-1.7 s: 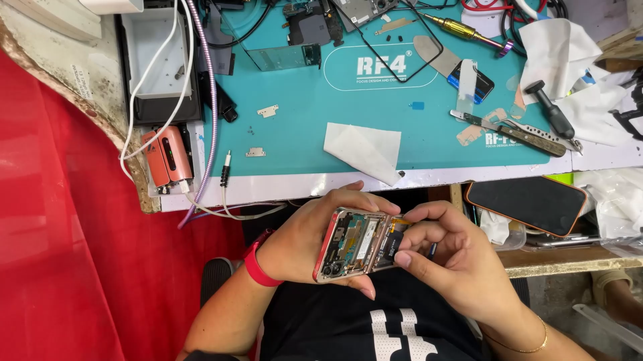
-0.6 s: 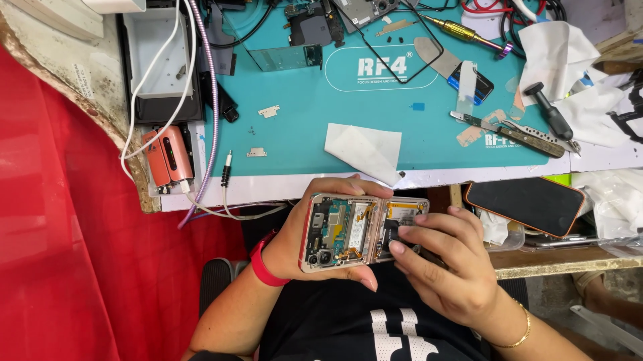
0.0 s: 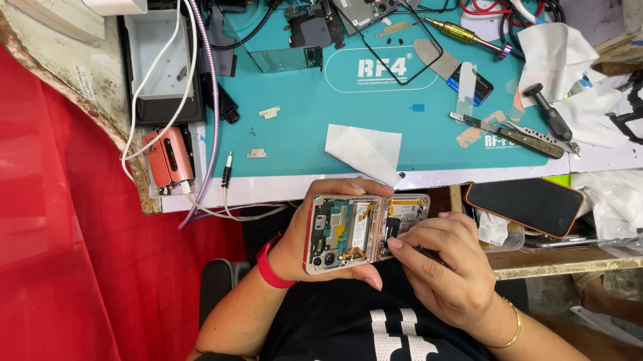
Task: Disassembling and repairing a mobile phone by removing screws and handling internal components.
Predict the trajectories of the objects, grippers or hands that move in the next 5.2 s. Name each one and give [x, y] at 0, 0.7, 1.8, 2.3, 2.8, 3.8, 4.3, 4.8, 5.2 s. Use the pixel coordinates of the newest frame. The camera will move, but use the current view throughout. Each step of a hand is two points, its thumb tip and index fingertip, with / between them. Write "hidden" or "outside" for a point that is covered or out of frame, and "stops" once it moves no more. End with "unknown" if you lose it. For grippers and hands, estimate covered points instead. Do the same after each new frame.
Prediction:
opened flip phone chassis: [368, 232] [368, 232] [371, 229] [395, 235] [381, 266] [390, 241] [380, 222] [401, 180] [395, 185]
left hand: [373, 289]/[356, 196] [371, 295]/[354, 197] [369, 294]/[357, 192] [401, 293]/[377, 187] [383, 331]/[363, 223] [331, 219]/[392, 182] [381, 272]/[371, 183] [377, 216]/[370, 169] [364, 208]/[363, 195]
right hand: [404, 249]/[393, 243] [391, 265]/[391, 248] [397, 267]/[393, 250] [431, 266]/[430, 248] [424, 289]/[422, 270] [464, 345]/[488, 230] [425, 276]/[418, 248] [437, 207]/[407, 187] [418, 229]/[412, 206]

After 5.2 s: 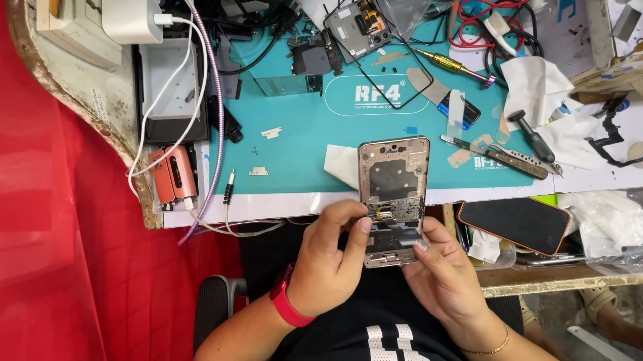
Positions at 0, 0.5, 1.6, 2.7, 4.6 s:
opened flip phone chassis: [393, 203] [401, 204] [397, 196] [422, 263] [425, 275]
left hand: [364, 224]/[363, 212] [369, 226]/[382, 206] [366, 226]/[378, 217] [377, 259]/[379, 262] [384, 278]/[388, 280]
right hand: [415, 245]/[409, 223] [419, 242]/[407, 233] [400, 227]/[398, 241] [403, 249]/[402, 261] outside/[379, 349]

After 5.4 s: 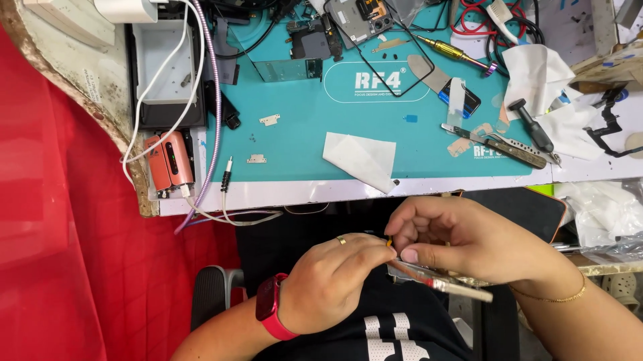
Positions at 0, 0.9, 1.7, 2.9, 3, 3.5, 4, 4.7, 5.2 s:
opened flip phone chassis: [432, 278] [404, 269] [393, 251] [385, 240] [385, 237] [385, 229] [384, 228] [379, 225] [395, 241]
perforated metal tweezers: [521, 146] [521, 146] [521, 146] [570, 159] [541, 171] [392, 233] [388, 235] hidden hidden
left hand: [364, 254]/[390, 251] [382, 266]/[387, 252] [385, 268]/[376, 235] [380, 253]/[368, 221] [380, 251]/[368, 219] [382, 251]/[371, 220] [380, 251]/[369, 221] [368, 247]/[359, 213] [380, 255]/[371, 219]
right hand: [404, 256]/[389, 240] [396, 236]/[397, 243] [462, 206]/[453, 199] [532, 153]/[553, 137] [476, 198]/[469, 191] [407, 247]/[398, 231] [409, 246]/[395, 233] [429, 344]/[410, 304] [411, 205]/[395, 196]

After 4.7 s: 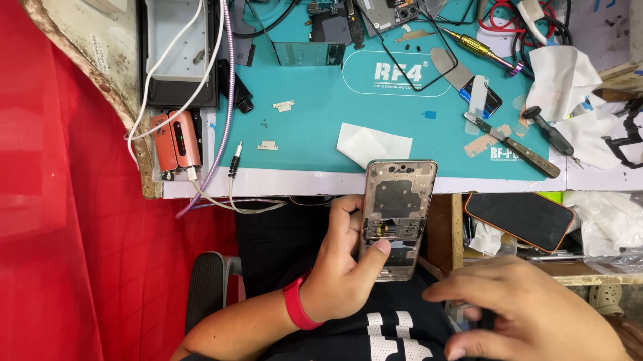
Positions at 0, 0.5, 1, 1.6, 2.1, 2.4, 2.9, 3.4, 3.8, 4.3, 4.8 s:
opened flip phone chassis: [396, 220] [408, 237] [414, 255] [417, 255] [417, 251] [409, 242] [401, 201] [410, 189] [410, 189] [398, 178] [385, 207]
perforated metal tweezers: hidden hidden [435, 194] [434, 196] [440, 194] [445, 191] [439, 250] [439, 251] [453, 222] [469, 186] [486, 149]
left hand: [383, 242]/[375, 206] [396, 251]/[388, 213] [403, 263]/[398, 228] [401, 261]/[399, 229] [400, 256]/[398, 223] [393, 247]/[390, 213] [388, 208]/[366, 166] [391, 225]/[398, 211] [407, 240]/[395, 212] [389, 233]/[366, 204] [344, 219]/[375, 197]
right hand: [443, 345]/[421, 302] [425, 202]/[409, 191] [410, 229]/[419, 234] [410, 230]/[417, 228] [414, 230]/[421, 225] [425, 218]/[432, 228] [412, 245]/[415, 233] [411, 240]/[415, 223] [406, 242]/[417, 227] [388, 266]/[395, 234] [491, 153]/[495, 127]

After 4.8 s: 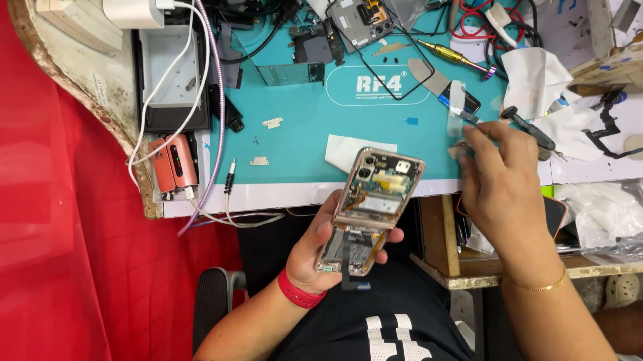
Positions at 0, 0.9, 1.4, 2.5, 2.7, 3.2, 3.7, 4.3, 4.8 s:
opened flip phone chassis: [369, 213] [404, 262] [403, 266] [390, 250] [389, 252] [390, 247] [371, 174] [373, 164] [367, 164]
perforated metal tweezers: [462, 150] [492, 165] stops
left hand: [329, 226]/[360, 203] [346, 278]/[361, 254] [346, 279]/[361, 259] [336, 265]/[349, 249] [337, 266]/[352, 250] [340, 263]/[354, 250] [379, 220]/[356, 214] [393, 241]/[370, 180] [382, 228]/[362, 179]
right hand: [468, 154]/[468, 130] [407, 268]/[419, 260] [407, 269]/[426, 267] [407, 257]/[406, 245] [410, 258]/[413, 257] [409, 252]/[420, 254] [376, 281]/[383, 224] [404, 214]/[390, 190] [415, 189]/[401, 189]

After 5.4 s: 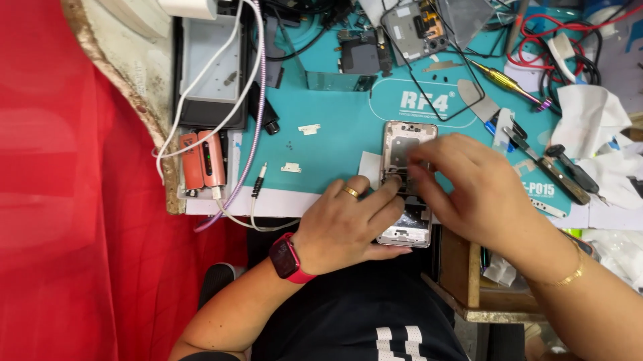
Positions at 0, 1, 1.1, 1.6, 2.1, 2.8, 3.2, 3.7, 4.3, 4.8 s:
black stubby screwdriver: [574, 170] [574, 170] [574, 170] [574, 170] [574, 170] [574, 170] [574, 170] [575, 164] [568, 167] [546, 212]
small silver metal bracket: [308, 128] [412, 180] [412, 180] hidden hidden [397, 177] [405, 177] [415, 177] stops
left hand: [413, 251]/[396, 203] [413, 249]/[394, 201] [414, 249]/[394, 200] [415, 249]/[391, 201] [414, 247]/[384, 202] [408, 247]/[380, 198] [415, 247]/[400, 190] stops
right hand: [416, 167]/[413, 159] [429, 188]/[420, 182] [433, 186]/[421, 170] [424, 177]/[408, 171] [429, 188]/[406, 172] [425, 199]/[417, 195] [440, 198]/[425, 196] [589, 191]/[595, 171] [586, 183]/[584, 163] [562, 207]/[541, 191]

